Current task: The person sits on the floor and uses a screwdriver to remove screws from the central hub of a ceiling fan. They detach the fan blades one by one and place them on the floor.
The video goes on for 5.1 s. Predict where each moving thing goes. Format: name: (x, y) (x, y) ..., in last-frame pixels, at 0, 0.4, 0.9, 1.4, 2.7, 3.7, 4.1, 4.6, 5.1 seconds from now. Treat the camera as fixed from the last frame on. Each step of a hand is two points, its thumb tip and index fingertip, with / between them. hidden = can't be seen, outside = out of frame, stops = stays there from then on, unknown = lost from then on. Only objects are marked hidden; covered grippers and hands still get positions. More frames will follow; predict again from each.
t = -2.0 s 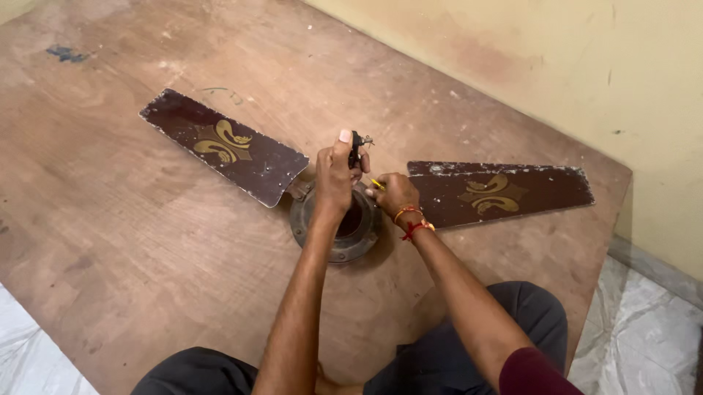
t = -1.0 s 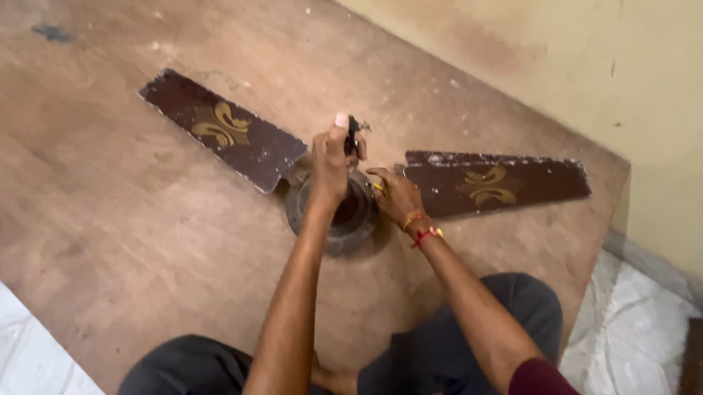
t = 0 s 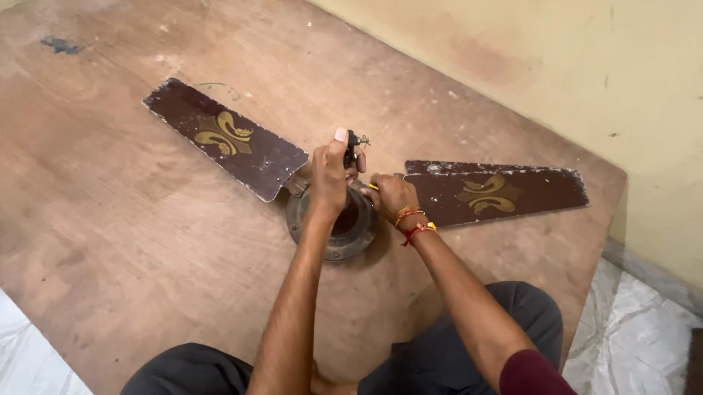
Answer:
yellow-handled screwdriver: (372, 187) (395, 193) (388, 195) (386, 196) hidden hidden hidden hidden hidden
right hand: (364, 189)/(373, 188) (391, 194)/(395, 184) (398, 200)/(394, 192) (394, 199)/(387, 191) (382, 193)/(378, 185) (381, 192)/(379, 184) (381, 186)/(384, 188) (386, 190)/(379, 184) (382, 194)/(377, 185)

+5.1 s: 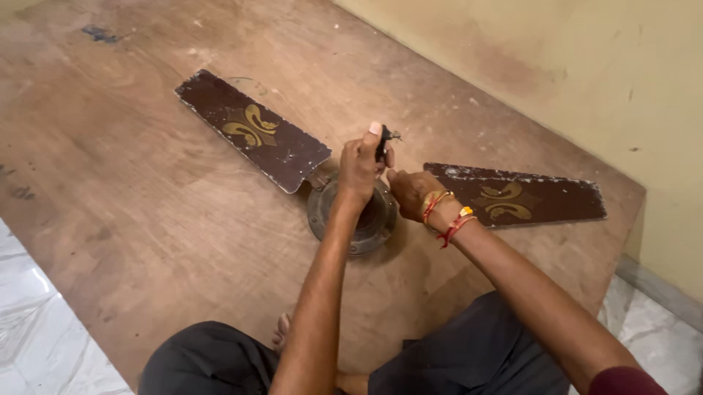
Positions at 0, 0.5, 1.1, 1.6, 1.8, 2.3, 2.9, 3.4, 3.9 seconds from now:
right hand: (401, 193)/(397, 184) (393, 180)/(401, 183) (402, 190)/(404, 194) (409, 202)/(402, 184) (407, 191)/(406, 188) (409, 195)/(402, 184) (400, 189)/(403, 192) (398, 185)/(394, 178) (395, 183)/(398, 184)

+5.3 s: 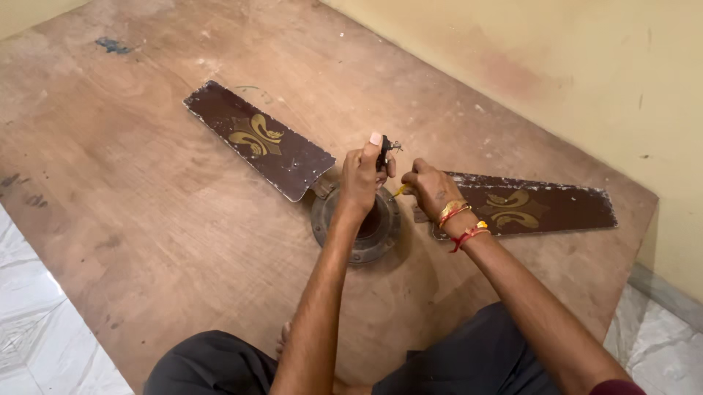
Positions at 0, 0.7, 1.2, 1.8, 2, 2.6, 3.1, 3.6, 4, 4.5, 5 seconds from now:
right hand: (407, 190)/(406, 184) (406, 198)/(396, 157) (404, 193)/(396, 158) (401, 194)/(397, 156) (398, 181)/(396, 154) (395, 184)/(396, 155) (405, 197)/(396, 157) (406, 192)/(397, 154) (400, 179)/(395, 155) (406, 187)/(399, 154) (411, 197)/(402, 156)

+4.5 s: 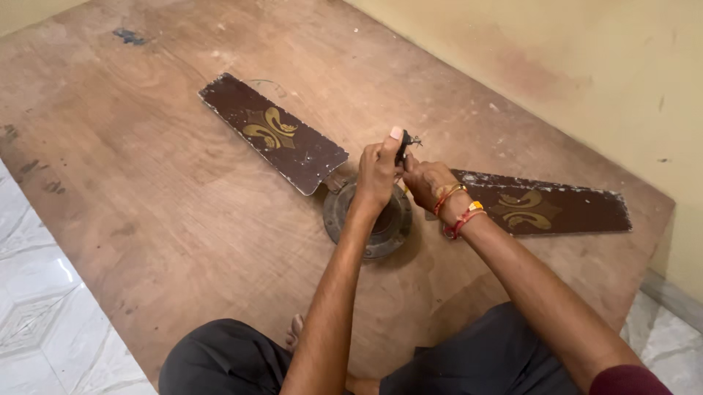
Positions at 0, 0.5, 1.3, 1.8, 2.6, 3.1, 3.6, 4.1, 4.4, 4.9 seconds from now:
yellow-handled screwdriver: (405, 190) (409, 191) (409, 190) (407, 190) (405, 191) (411, 193) (417, 196) (423, 199) (426, 198) (415, 200)
right hand: (419, 182)/(413, 150) (424, 193)/(416, 152) (407, 184)/(414, 177) (410, 181)/(409, 149) (411, 184)/(413, 154) (402, 176)/(403, 171) (404, 189)/(403, 189) (433, 202)/(433, 198) (434, 199)/(433, 197) (427, 204)/(428, 202)

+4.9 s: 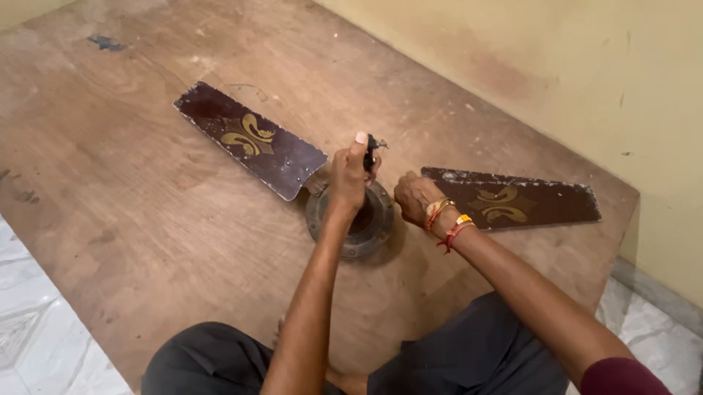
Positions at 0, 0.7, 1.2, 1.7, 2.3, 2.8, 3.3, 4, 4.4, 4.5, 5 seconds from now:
yellow-handled screwdriver: (395, 200) hidden hidden hidden (392, 252) (403, 234) (407, 206) hidden hidden hidden hidden
brown ceiling fan with downrod: (349, 215) (347, 212) (349, 214) (354, 212) (364, 209) (358, 215) (353, 216) (354, 215) (352, 215) (352, 216) (356, 209)
left hand: (359, 137)/(373, 167) (370, 137)/(376, 170) (371, 142)/(377, 173) (369, 139)/(379, 147) (315, 121)/(341, 144) (335, 112)/(360, 150) (344, 119)/(365, 146) (352, 127)/(371, 155) (352, 130)/(371, 157) (356, 133)/(373, 157) (355, 181)/(355, 144)
right hand: (407, 203)/(408, 202) (396, 204)/(402, 208) (397, 210)/(402, 211) (390, 213)/(391, 211) (396, 253)/(398, 257) (409, 240)/(408, 231) (416, 208)/(411, 198) (398, 195)/(396, 188) (396, 197)/(396, 196) (397, 197)/(397, 195) (405, 199)/(403, 199)

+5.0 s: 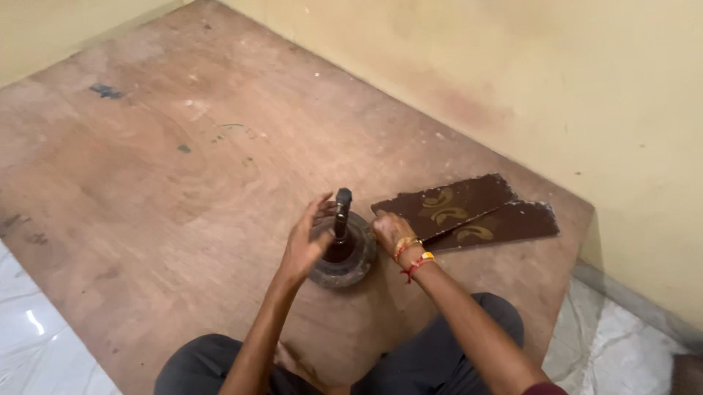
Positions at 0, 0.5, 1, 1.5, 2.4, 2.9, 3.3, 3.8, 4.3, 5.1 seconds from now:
left hand: (331, 226)/(329, 193) (364, 187)/(359, 150) (364, 152)/(351, 154) (357, 147)/(354, 159) (362, 156)/(357, 164) (364, 156)/(358, 164) (364, 157)/(361, 162) (366, 159)/(362, 164) (366, 161)/(365, 162) (372, 163)/(369, 165)

